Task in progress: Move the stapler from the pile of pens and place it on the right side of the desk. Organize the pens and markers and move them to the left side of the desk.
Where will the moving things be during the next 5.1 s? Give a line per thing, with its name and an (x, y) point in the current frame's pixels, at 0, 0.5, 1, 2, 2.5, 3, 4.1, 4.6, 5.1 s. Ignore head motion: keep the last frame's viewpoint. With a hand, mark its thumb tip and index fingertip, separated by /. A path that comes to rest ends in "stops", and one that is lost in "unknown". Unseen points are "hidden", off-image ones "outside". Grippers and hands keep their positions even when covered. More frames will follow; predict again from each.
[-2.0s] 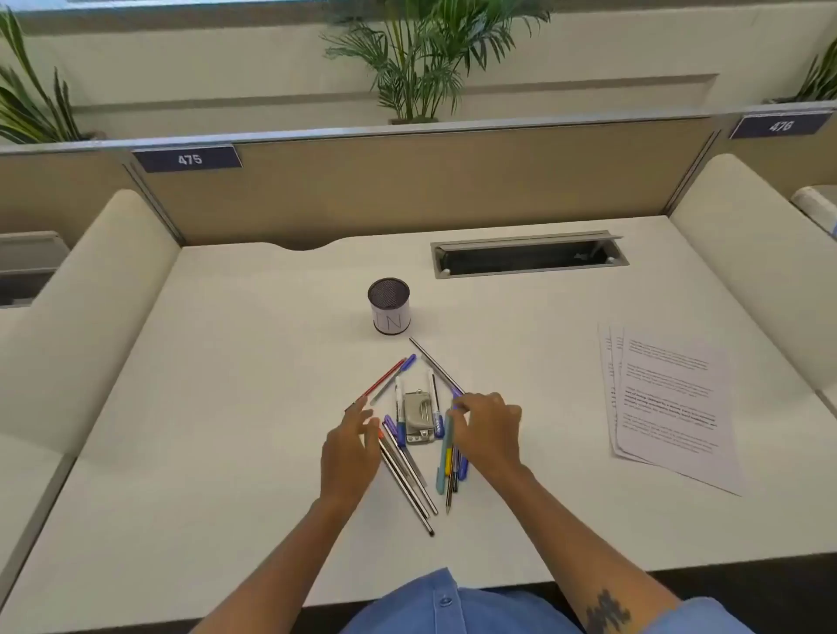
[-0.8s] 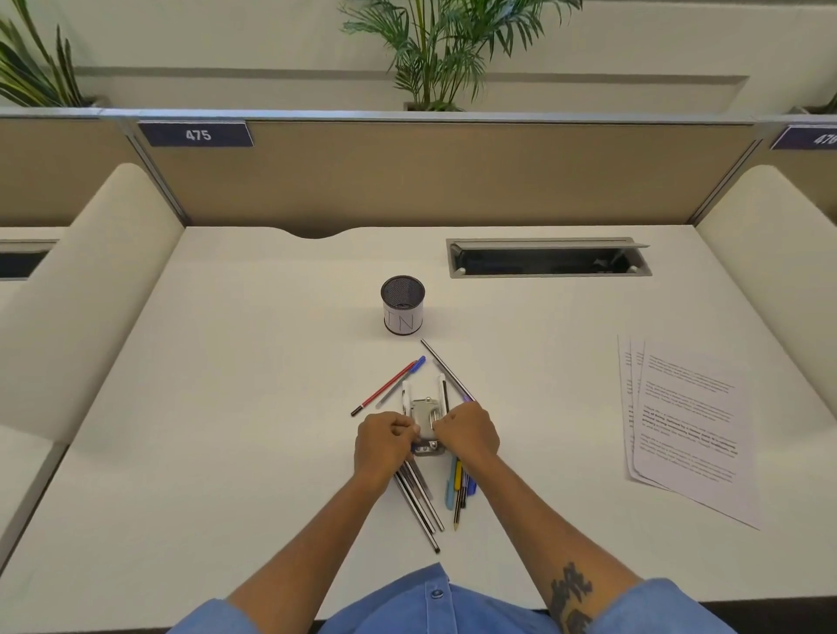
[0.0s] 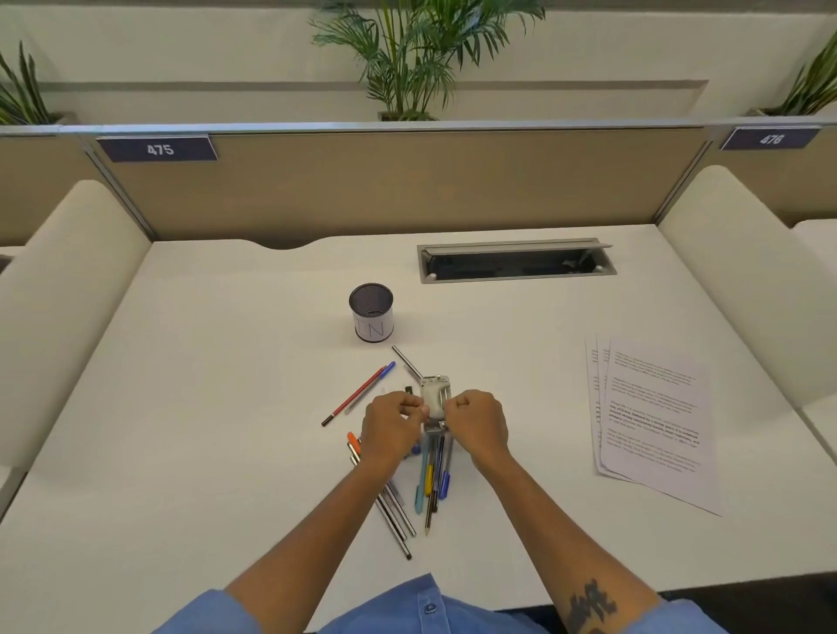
metal hole punch: (435, 400) (489, 409) (499, 419) stops
bunch of pens and markers: (404, 457) (404, 457) (404, 457) (404, 457) (390, 444) (267, 450) (125, 481) (135, 472) (135, 472)
left hand: (422, 406)/(420, 403) (480, 413)/(481, 415) (490, 420)/(491, 422) (405, 414)/(407, 397) (375, 437)/(361, 397) (235, 436)/(224, 407) (111, 451)/(77, 426) (325, 421)/(291, 386) (516, 399)/(493, 355)
right hand: (456, 406)/(454, 423) (514, 419)/(516, 431) (520, 425)/(525, 438) (453, 420)/(460, 400) (384, 435)/(392, 390) (251, 441)/(259, 398) (159, 452)/(169, 404) (364, 406)/(370, 363) (580, 390)/(594, 358)

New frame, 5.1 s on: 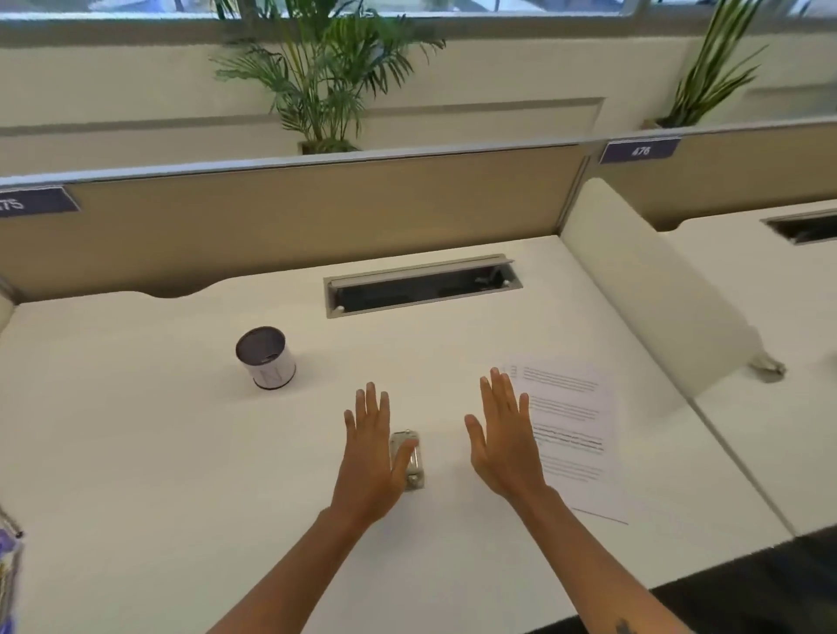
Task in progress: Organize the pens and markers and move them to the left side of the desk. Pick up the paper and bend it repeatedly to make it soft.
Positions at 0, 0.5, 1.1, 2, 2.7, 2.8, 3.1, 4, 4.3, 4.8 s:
stack of printed paper: (565, 434) (565, 434) (565, 434) (573, 419) (530, 451) (517, 457) (445, 473) (299, 463) (255, 446) (261, 452)
left hand: (411, 436)/(385, 392) (524, 446)/(499, 397) (543, 449)/(507, 390) (554, 423)/(503, 377) (493, 447)/(490, 419) (481, 454)/(476, 425) (412, 471)/(406, 443) (259, 471)/(262, 475) (226, 472)/(224, 459) (156, 476)/(158, 449)
right hand: (476, 416)/(489, 380) (569, 459)/(610, 431) (564, 470)/(613, 439) (565, 468)/(618, 439) (573, 456)/(602, 448) (561, 453)/(569, 449) (474, 456)/(473, 436) (328, 471)/(331, 457) (331, 476)/(340, 466) (329, 465)/(342, 443)

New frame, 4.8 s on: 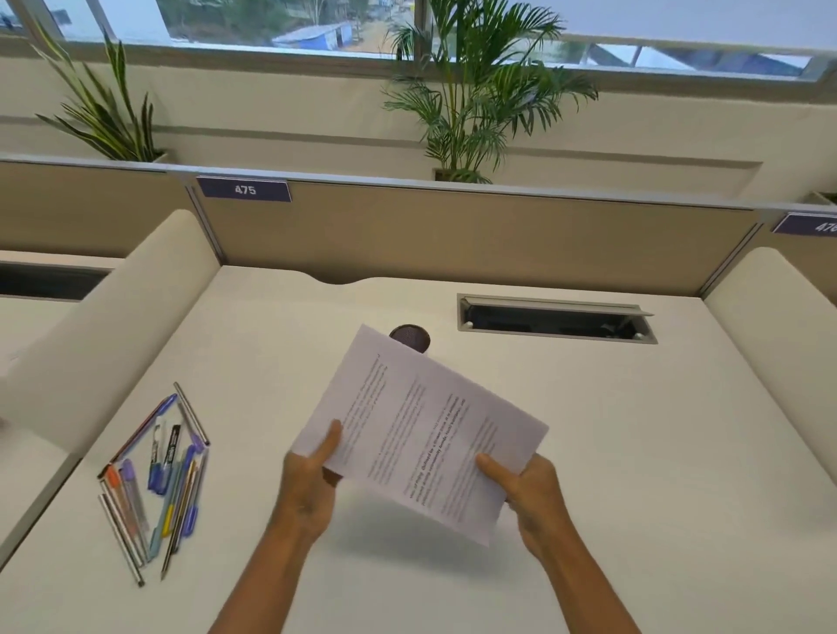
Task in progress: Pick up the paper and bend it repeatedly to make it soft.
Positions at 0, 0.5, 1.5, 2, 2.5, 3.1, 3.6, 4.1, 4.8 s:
stack of printed paper: (421, 431) (423, 457) (434, 434) (427, 436) (416, 426) (420, 423) (417, 457) (423, 464) (460, 429)
left hand: (344, 425)/(343, 404) (359, 468)/(355, 469) (377, 486)/(370, 464) (394, 430)/(395, 420) (380, 435)/(384, 431) (312, 437)/(311, 415) (357, 463)/(361, 453) (353, 466)/(360, 464) (430, 471)/(417, 459)
right hand: (478, 461)/(487, 445) (476, 471)/(482, 457) (455, 455)/(464, 437) (458, 453)/(456, 445) (461, 464)/(459, 454) (488, 436)/(491, 431) (471, 462)/(472, 458) (483, 457)/(483, 448) (499, 456)/(498, 444)

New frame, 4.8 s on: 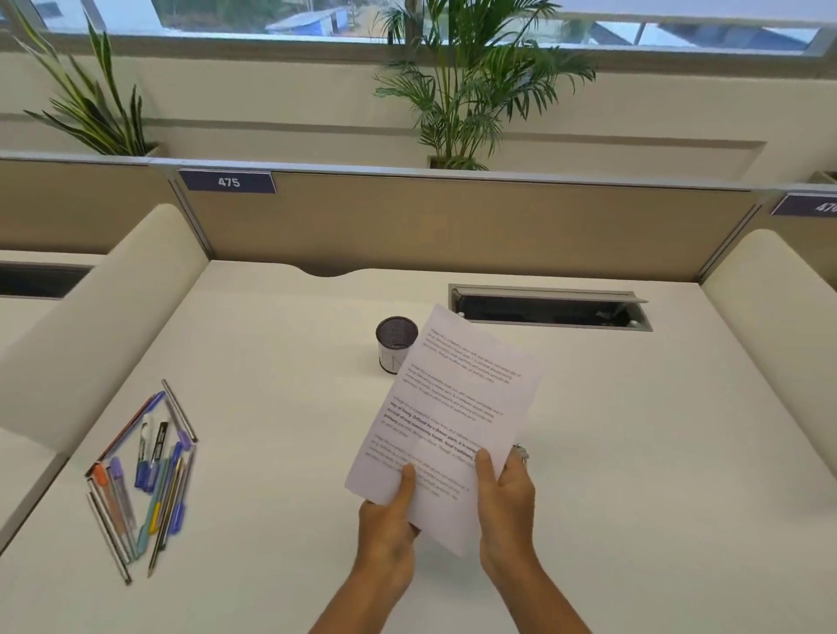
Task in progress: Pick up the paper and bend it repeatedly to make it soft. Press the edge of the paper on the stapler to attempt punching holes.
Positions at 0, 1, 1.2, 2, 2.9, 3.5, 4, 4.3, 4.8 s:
metal hole punch: (521, 455) (521, 455) (521, 455) (523, 472) stops
stack of printed paper: (445, 422) (602, 481) (594, 488) (577, 505) (575, 507) (570, 508) (574, 505) (589, 508) (631, 485)
left hand: (412, 466)/(401, 453) (496, 420)/(487, 412) (506, 419)/(494, 410) (509, 424)/(494, 411) (505, 427)/(487, 401) (497, 431)/(483, 402) (503, 427)/(485, 400) (508, 425)/(485, 400) (579, 439)/(538, 385)
right hand: (483, 450)/(482, 437) (646, 487)/(644, 479) (635, 492)/(631, 484) (618, 511)/(612, 501) (612, 512)/(606, 503) (606, 516)/(600, 504) (611, 518)/(606, 507) (628, 519)/(622, 512) (674, 501)/(671, 485)

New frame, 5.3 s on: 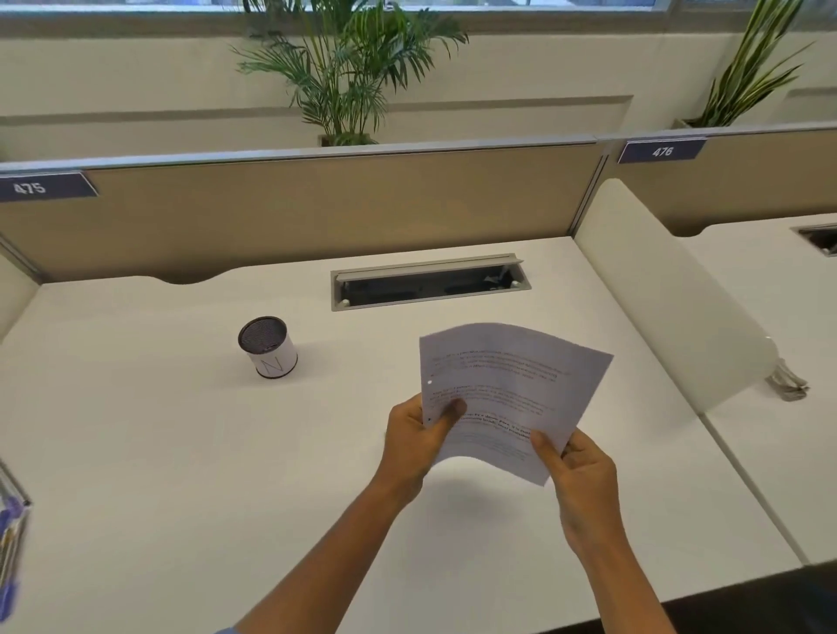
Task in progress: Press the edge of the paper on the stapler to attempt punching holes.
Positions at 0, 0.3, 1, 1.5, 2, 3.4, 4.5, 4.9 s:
stack of printed paper: (505, 399) (523, 416) (482, 381) (536, 418) (540, 436) (597, 428) stops
left hand: (460, 397)/(462, 388) (463, 430)/(476, 424) (479, 431)/(475, 411) (452, 398)/(443, 378) (473, 431)/(481, 436) (562, 453)/(544, 426) (535, 479)/(525, 442) (424, 431)/(428, 419)
right hand: (538, 432)/(540, 414) (538, 452)/(540, 442) (569, 465)/(564, 440) (623, 465)/(628, 456) (591, 507)/(585, 527) (616, 474)/(627, 466) (625, 497)/(641, 522) (488, 457)/(489, 460)

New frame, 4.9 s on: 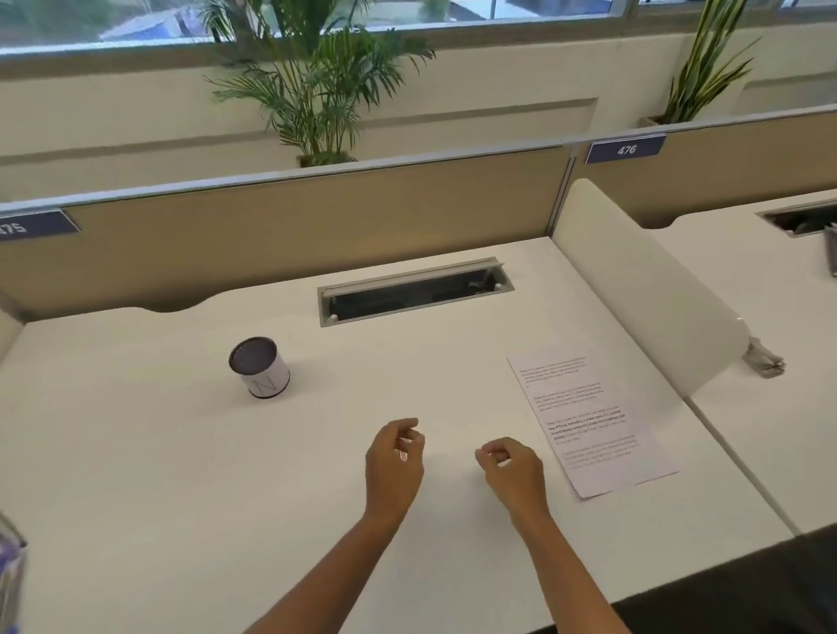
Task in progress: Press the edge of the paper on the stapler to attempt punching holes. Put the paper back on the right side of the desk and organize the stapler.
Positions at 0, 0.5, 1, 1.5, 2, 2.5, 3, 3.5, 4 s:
metal hole punch: (404, 451) (394, 462) (394, 463) (333, 465) (175, 564) outside outside stops
left hand: (418, 437)/(421, 424) (381, 456)/(378, 445) (381, 463)/(383, 454) (320, 469)/(323, 455) (157, 575)/(161, 554) outside/(20, 632) outside (147, 569)/(103, 527) (309, 496)/(278, 450)
right hand: (483, 457)/(484, 459) (407, 455)/(405, 458) (408, 461)/(405, 462) (354, 462)/(349, 460) (199, 555)/(195, 551) outside/(57, 630) (44, 622)/(52, 613) (179, 552)/(197, 496) (363, 482)/(377, 436)

